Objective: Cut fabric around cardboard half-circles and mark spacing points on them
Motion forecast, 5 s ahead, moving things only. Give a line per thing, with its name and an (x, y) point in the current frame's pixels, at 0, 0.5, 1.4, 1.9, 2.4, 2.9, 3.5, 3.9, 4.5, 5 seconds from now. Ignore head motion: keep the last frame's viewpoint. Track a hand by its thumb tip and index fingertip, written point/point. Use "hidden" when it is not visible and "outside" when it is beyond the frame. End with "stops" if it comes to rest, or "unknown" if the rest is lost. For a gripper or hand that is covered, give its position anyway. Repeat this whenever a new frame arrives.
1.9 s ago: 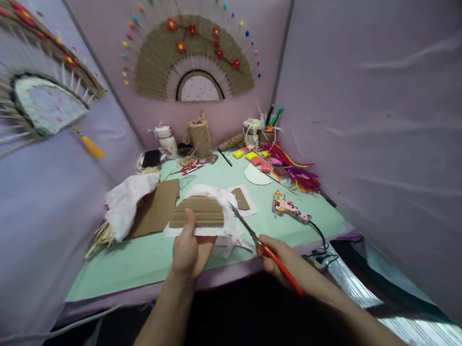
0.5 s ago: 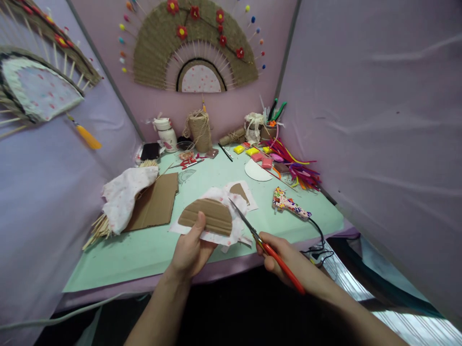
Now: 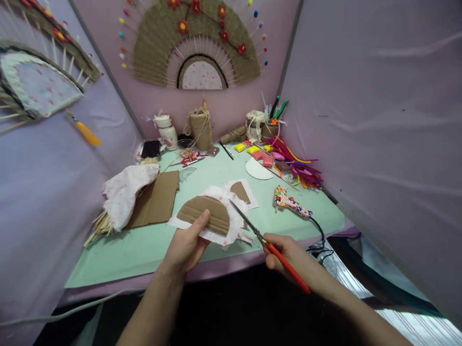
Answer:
large cardboard half-circle on white fabric: (205, 214) (208, 217) (209, 221) (210, 224) (214, 231) (214, 230) (213, 226) (216, 233) (212, 234) (214, 238)
left hand: (210, 209)/(207, 197) (217, 216)/(213, 197) (214, 215)/(212, 197) (216, 219)/(215, 201) (220, 228)/(221, 215) (221, 227)/(222, 213) (214, 216)/(216, 204) (217, 223)/(219, 205) (212, 224)/(213, 200) (219, 230)/(222, 207)
right hand: (255, 260)/(275, 258) (255, 264)/(266, 257) (260, 269)/(268, 259) (254, 266)/(274, 262) (266, 271)/(268, 261) (251, 270)/(266, 260) (251, 266)/(273, 262) (254, 270)/(265, 260) (259, 270)/(269, 263) (259, 272)/(271, 264)

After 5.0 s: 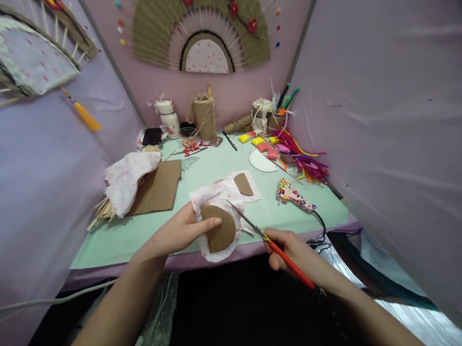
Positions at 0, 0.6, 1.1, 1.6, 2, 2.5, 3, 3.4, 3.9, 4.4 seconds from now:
large cardboard half-circle on white fabric: (218, 227) (215, 228) (212, 225) (214, 226) (215, 227) (215, 230) (213, 232) (214, 238) (216, 243) (213, 244)
left hand: (223, 220)/(226, 197) (219, 216)/(218, 184) (219, 213)/(217, 191) (221, 216)/(222, 211) (223, 217)/(225, 210) (225, 222)/(229, 214) (224, 220)/(228, 219) (226, 224)/(231, 224) (229, 224)/(237, 224) (224, 217)/(233, 223)
right hand: (262, 261)/(274, 254) (270, 265)/(272, 255) (266, 260)/(276, 255) (269, 261)/(270, 254) (259, 260)/(272, 255) (271, 266)/(268, 255) (259, 262)/(272, 256) (273, 265)/(267, 255) (263, 264)/(265, 253) (252, 260)/(270, 255)

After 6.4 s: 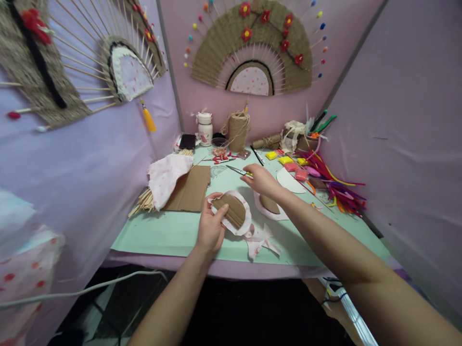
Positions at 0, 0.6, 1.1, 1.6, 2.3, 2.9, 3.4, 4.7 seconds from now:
large cardboard half-circle on white fabric: (230, 210) (228, 213) (228, 212) (228, 212) (243, 214) (246, 218) stops
white fabric offcut: (259, 240) (255, 252) (292, 266) outside hidden hidden hidden hidden
left hand: (230, 204)/(220, 196) (226, 206)/(217, 199) (224, 206)/(217, 202) (224, 204)/(217, 199) (233, 213)/(224, 197) (241, 233)/(244, 219) (225, 220)/(225, 207) (262, 255)/(249, 214)
right hand: (243, 178)/(244, 173) (252, 259)/(242, 233) (302, 264)/(281, 261) outside/(341, 321) (254, 212)/(258, 203) (259, 232)/(255, 216) (269, 244)/(265, 223) (240, 182)/(238, 179)

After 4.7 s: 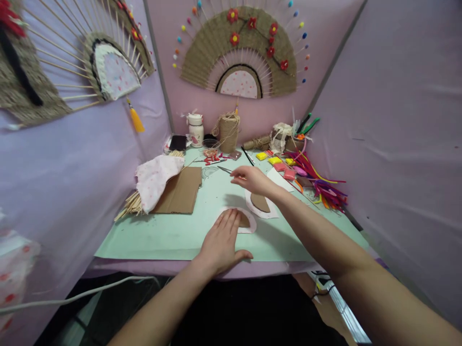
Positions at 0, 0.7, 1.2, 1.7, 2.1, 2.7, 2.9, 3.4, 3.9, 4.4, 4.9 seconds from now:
clear plastic protractor: (210, 172) (208, 169) (248, 162) (240, 213) (239, 217) (238, 218) (237, 218) (237, 218) (241, 217) (239, 214) (241, 212)
left hand: (253, 254)/(240, 214) (255, 255)/(241, 214) (256, 249)/(244, 214) (225, 222)/(220, 203) (226, 228)/(227, 213) (220, 224)/(228, 219) (219, 224)/(228, 221) (218, 224)/(228, 222) (236, 229)/(244, 218) (242, 223)/(244, 219) (238, 221)/(239, 215)
right hand: (231, 182)/(229, 180) (211, 162)/(212, 160) (256, 167)/(258, 169) (246, 205)/(244, 205) (243, 213)/(240, 204) (243, 223)/(237, 213) (242, 223)/(236, 213) (243, 223)/(236, 213) (242, 222)/(236, 214) (242, 223)/(237, 213) (248, 220)/(244, 211)

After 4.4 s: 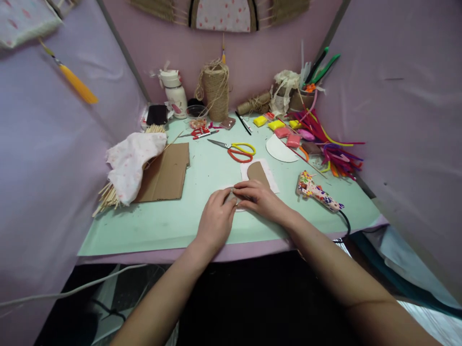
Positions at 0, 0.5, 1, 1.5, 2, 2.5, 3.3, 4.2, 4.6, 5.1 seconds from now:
left hand: (236, 205)/(239, 199) (232, 202)/(233, 195) (231, 203)/(232, 196) (233, 203)/(233, 196) (235, 204)/(232, 196) (234, 204)/(233, 196) (225, 203)/(234, 198) (225, 204)/(234, 196) (224, 204)/(232, 195) (224, 205)/(229, 194)
right hand: (236, 204)/(230, 193) (243, 201)/(238, 191) (247, 198)/(240, 188) (251, 198)/(248, 181) (250, 200)/(246, 190) (246, 202)/(240, 199) (246, 202)/(237, 202) (246, 200)/(237, 199) stops

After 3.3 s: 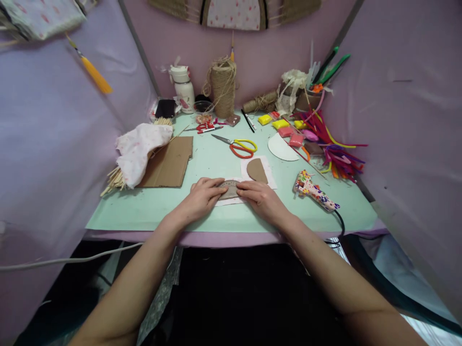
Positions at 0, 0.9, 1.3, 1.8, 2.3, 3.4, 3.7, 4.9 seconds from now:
left hand: (221, 194)/(230, 190) (221, 195)/(231, 188) (221, 194)/(229, 187) (220, 196)/(226, 186) (215, 191)/(225, 188) (216, 190)/(226, 187) (216, 190)/(227, 186) (240, 206)/(239, 190)

